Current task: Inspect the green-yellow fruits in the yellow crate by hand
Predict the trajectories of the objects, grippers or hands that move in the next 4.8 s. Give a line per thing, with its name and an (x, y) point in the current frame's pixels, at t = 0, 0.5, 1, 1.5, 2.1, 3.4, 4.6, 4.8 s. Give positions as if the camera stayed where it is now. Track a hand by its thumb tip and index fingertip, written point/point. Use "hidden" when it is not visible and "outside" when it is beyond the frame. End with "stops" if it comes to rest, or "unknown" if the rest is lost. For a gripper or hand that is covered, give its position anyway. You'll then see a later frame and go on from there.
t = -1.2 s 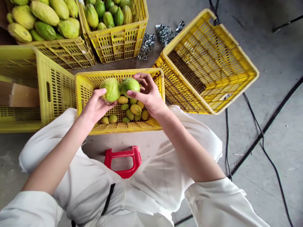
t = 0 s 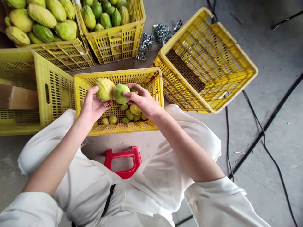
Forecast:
smaller green fruit: (122, 93) (125, 88) (125, 88) (126, 88) (126, 90) (121, 93) (123, 90) (124, 89)
left hand: (100, 84)/(104, 87) (100, 83)/(107, 86) (101, 85)/(105, 86) (102, 83)/(102, 83) (103, 84)/(103, 83) (102, 84)/(102, 86) (107, 89)/(102, 88) (108, 90)/(102, 89)
right hand: (119, 92)/(123, 88) (121, 89)/(126, 82) (120, 92)/(126, 83) (119, 92)/(127, 81) (119, 93)/(128, 85) (119, 98)/(121, 83) (118, 87)/(122, 83) (118, 89)/(126, 83)

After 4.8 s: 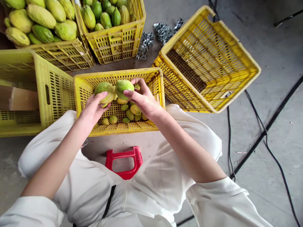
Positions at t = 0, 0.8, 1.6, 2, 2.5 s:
large yellow-green fruit: (105, 93) (104, 92) (102, 89) (89, 91) (67, 85)
smaller green fruit: (125, 90) (124, 91) (125, 93) (119, 84) hidden
left hand: (108, 91)/(102, 90) (106, 90)/(102, 90) (100, 87)/(96, 88) (88, 87)/(85, 92) (67, 81)/(73, 89)
right hand: (118, 90)/(126, 84) (115, 94)/(124, 81) (120, 96)/(127, 88) (119, 79)/(122, 81) (104, 74)/(107, 76)

